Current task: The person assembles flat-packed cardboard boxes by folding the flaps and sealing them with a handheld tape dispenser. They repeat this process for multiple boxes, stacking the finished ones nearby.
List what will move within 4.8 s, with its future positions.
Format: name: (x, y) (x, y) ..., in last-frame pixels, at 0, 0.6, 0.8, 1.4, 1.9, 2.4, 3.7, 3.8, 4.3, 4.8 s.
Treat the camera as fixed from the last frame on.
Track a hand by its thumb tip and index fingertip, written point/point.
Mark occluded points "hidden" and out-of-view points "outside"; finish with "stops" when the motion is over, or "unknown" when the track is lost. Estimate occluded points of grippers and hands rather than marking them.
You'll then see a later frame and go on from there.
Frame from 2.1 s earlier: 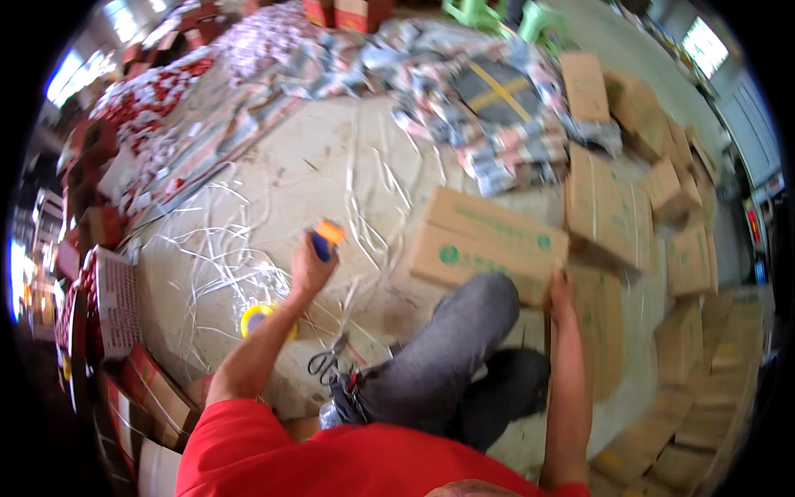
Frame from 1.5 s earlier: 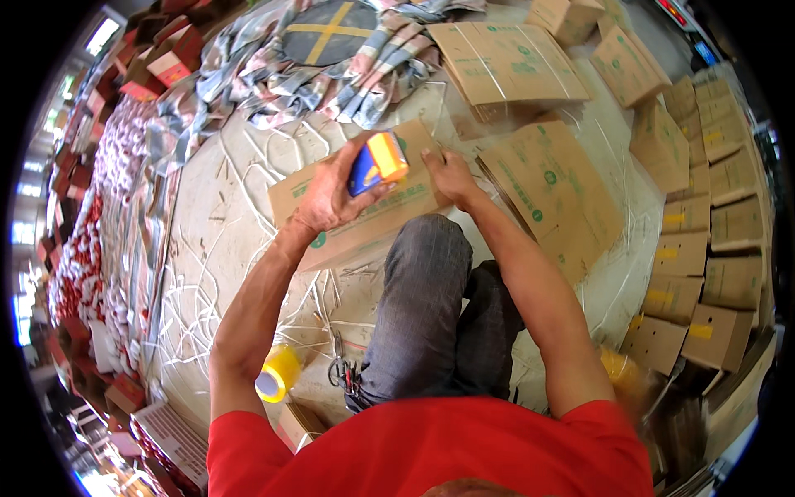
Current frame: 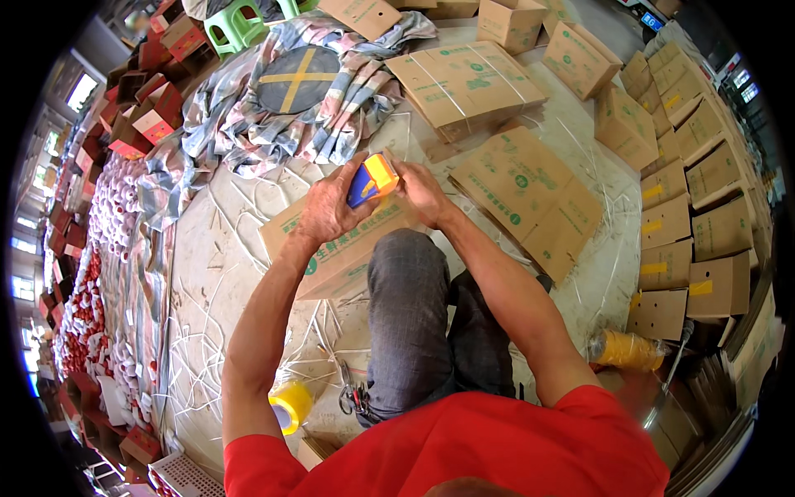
blue and orange tape dispenser: (371, 181) (379, 181) (356, 198) (372, 189) (375, 191) (374, 191) (387, 189) (389, 190) (267, 267) (272, 273)
brown cardboard box with green print: (342, 236) (352, 216) (352, 214) (355, 206) (373, 200) (386, 186) (347, 233) (349, 231) (346, 223) (360, 212)
left hand: (375, 202)/(365, 152) (375, 206)/(384, 155) (351, 220)/(368, 174) (367, 204)/(375, 175) (364, 204)/(376, 178) (364, 204)/(379, 176) (373, 197)/(379, 193) (371, 195)/(376, 191) (260, 276)/(274, 256) (283, 286)/(280, 250)
right hand: (393, 163)/(383, 178) (410, 164)/(408, 173) (462, 147)/(464, 160) (458, 158)/(465, 173) (426, 190)/(428, 203) (417, 193)/(415, 200) (395, 176)/(404, 180) (395, 175)/(403, 179) (396, 173)/(405, 179) (409, 158)/(417, 162)

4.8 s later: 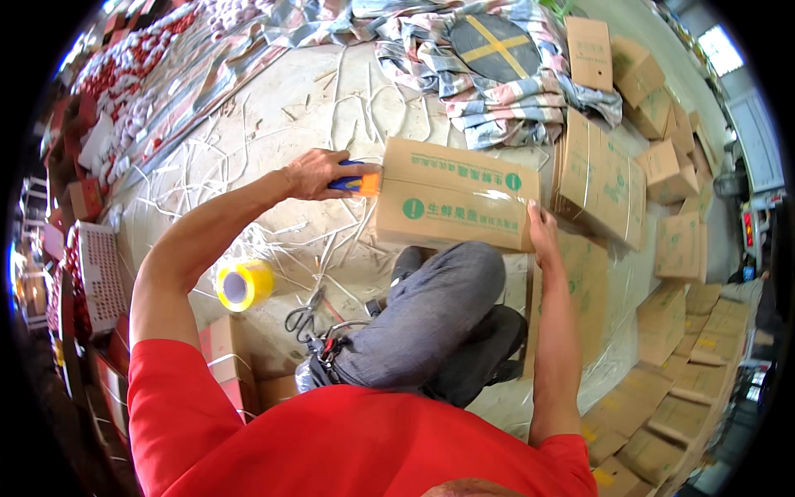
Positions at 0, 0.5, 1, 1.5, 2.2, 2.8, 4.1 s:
blue and orange tape dispenser: (355, 179) (381, 185) (389, 197) (374, 211) (313, 217) stops
brown cardboard box with green print: (456, 196) (492, 215) (509, 225) (501, 217) (502, 225) (499, 229) hidden
left hand: (352, 197)/(380, 167) (378, 206)/(398, 176) (378, 208)/(395, 196) (373, 222)/(378, 204) (358, 199)/(340, 181) (390, 191)/(386, 193) unknown
right hand: (533, 200)/(530, 205) (555, 200)/(556, 208) (562, 202)/(558, 210) (561, 202)/(560, 210) (561, 201)/(562, 209) (567, 204)/(559, 210) (497, 393)/(498, 388)

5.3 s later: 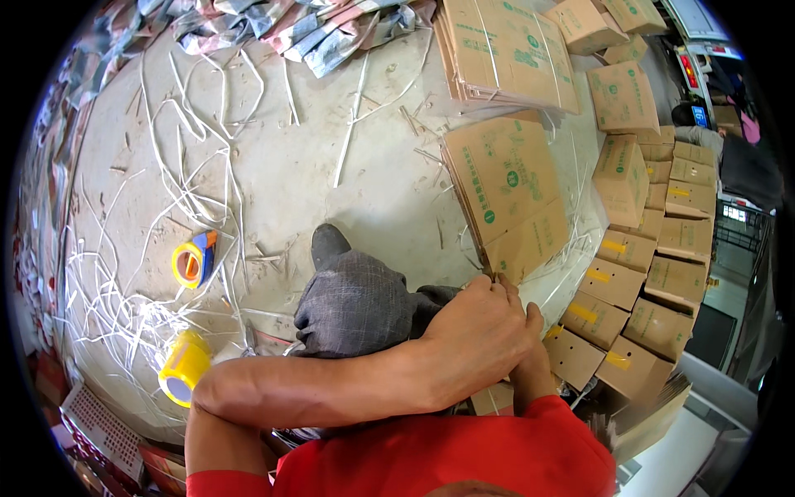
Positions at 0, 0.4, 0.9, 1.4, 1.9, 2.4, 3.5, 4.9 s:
brown cardboard box with green print: (507, 193) (527, 212) (518, 239) (392, 247) (364, 215) (380, 194) (347, 163) (337, 170)
left hand: (500, 334)/(520, 304) (500, 321)/(517, 303) (418, 195)/(449, 174) (290, 170)/(298, 162) (250, 118)/(181, 104) (248, 129)/(208, 102) (293, 249)/(276, 195) (398, 155)/(424, 126)
right hand: (497, 277)/(502, 276) (526, 281)/(531, 273) (603, 296)/(597, 279) (498, 261)/(492, 250) (474, 256)/(469, 236) (491, 230)/(499, 212) (425, 144)/(416, 141) (430, 188)/(447, 160)

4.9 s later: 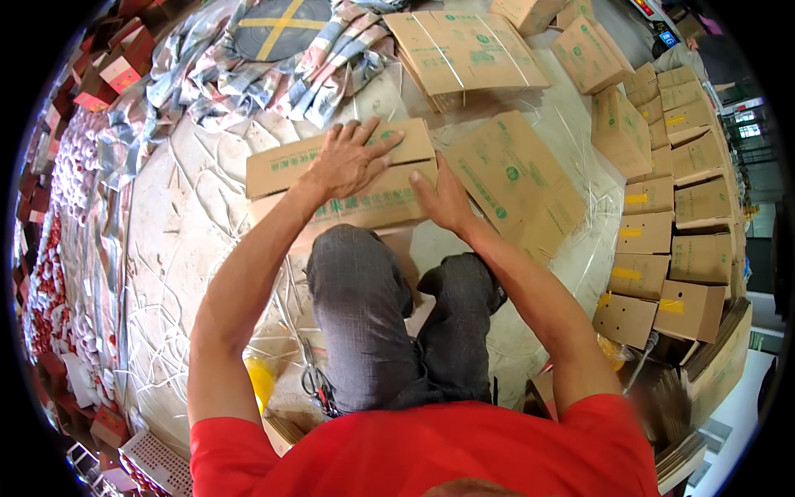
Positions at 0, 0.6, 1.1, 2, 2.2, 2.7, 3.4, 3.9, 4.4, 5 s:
blue and orange tape dispenser: (249, 293) (249, 293) (249, 293) (215, 279) (267, 212) (343, 165) (353, 156) (353, 154) (362, 159) (332, 165)
brown cardboard box with green print: (344, 180) (347, 183) (351, 172) (340, 184) (341, 181) (327, 203) (318, 209) (319, 206) (322, 197) (329, 188)
left hand: (386, 158)/(400, 133) (395, 168)/(403, 135) (260, 254)/(245, 246) (230, 283)/(205, 270) (288, 235)/(249, 187) (356, 186)/(337, 137) (360, 179)/(342, 130) (358, 176)/(342, 128) (360, 180)/(358, 123) (321, 195)/(342, 141)
right hand: (417, 175)/(428, 154) (430, 157)/(429, 160) (438, 149)/(431, 157) (418, 143)/(412, 149) (396, 139)/(391, 146) (393, 140)/(387, 140) (390, 128)/(386, 158) (387, 126)/(377, 148) (384, 148)/(374, 158) (456, 127)/(463, 146)

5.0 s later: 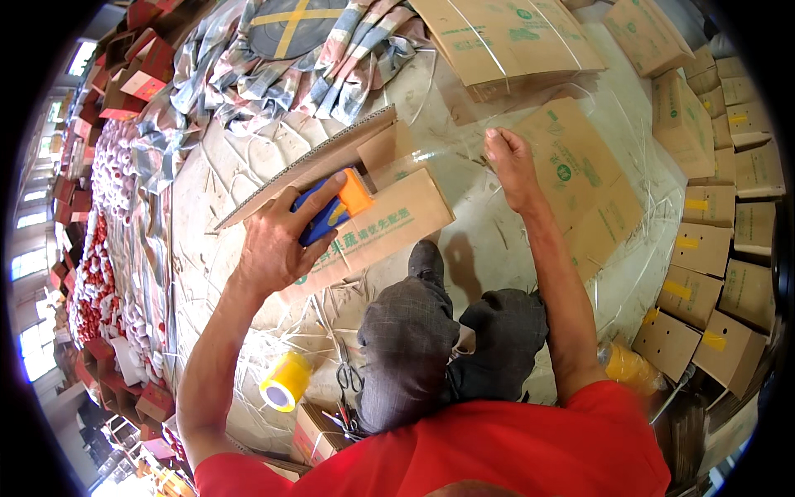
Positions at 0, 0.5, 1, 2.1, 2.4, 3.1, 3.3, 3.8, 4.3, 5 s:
blue and orange tape dispenser: (333, 205) (325, 201) (326, 200) (322, 170) (329, 177) (359, 187) (374, 180) (389, 174) stops
brown cardboard box with green print: (348, 211) (348, 211) (348, 211) (340, 220) (346, 220) (348, 213) (349, 214) (355, 208) (363, 205) (389, 193)
left hand: (329, 233)/(341, 177) (324, 225)/(323, 173) (327, 222)/(326, 172) (330, 188)/(325, 121) (339, 199)/(329, 137) (356, 210)/(362, 156) (368, 206)/(380, 151) (387, 190)/(399, 153) (385, 189)/(399, 155) (381, 181)/(406, 150)
right hand: (488, 132)/(498, 156) (461, 142)/(466, 164) (437, 154)/(441, 170) (449, 147)/(454, 171) (450, 147)/(454, 170) (514, 133)/(517, 156) (505, 131)/(515, 151) (496, 128)/(507, 149) (474, 145)/(476, 162) (439, 143)/(440, 137)

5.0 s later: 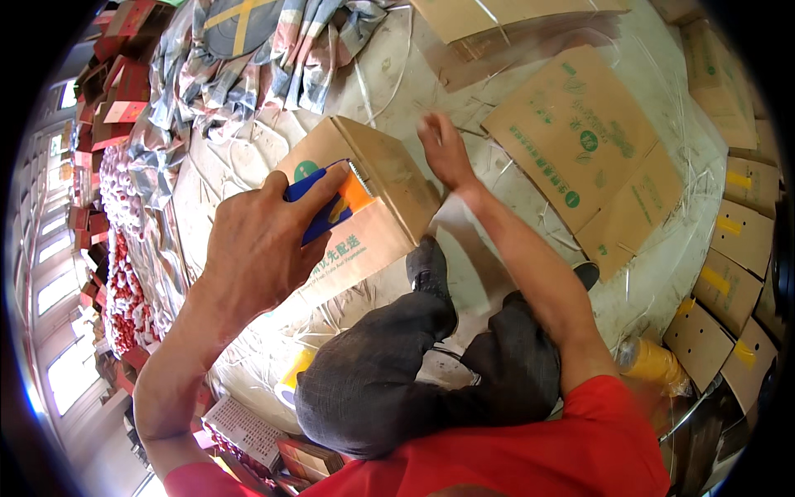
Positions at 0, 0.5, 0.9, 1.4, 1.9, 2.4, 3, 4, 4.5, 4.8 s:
blue and orange tape dispenser: (332, 201) (325, 212) (350, 194) (351, 187) (360, 180) (355, 176) (355, 175) (360, 180) (273, 269) (241, 312)
brown cardboard box with green print: (352, 211) (349, 220) (298, 253) (327, 245) (346, 209) (329, 224) (329, 221) (331, 236) (327, 219) (325, 225)
left hand: (316, 220)/(341, 172) (315, 243)/(332, 181) (336, 218)/(333, 191) (325, 210)/(331, 195) (348, 205)/(352, 175) (353, 204)/(354, 173) (355, 203)/(355, 171) (338, 199)/(360, 176) (261, 284)/(262, 268) (239, 323)/(239, 297)
right hand: (420, 125)/(424, 114) (377, 143)/(373, 133) (405, 191)/(401, 154) (399, 200)/(393, 174) (382, 139)/(394, 145) (385, 139)/(393, 139) (385, 141)/(396, 137) (382, 145)/(391, 144) (374, 143)/(391, 143) (372, 141)/(392, 143)

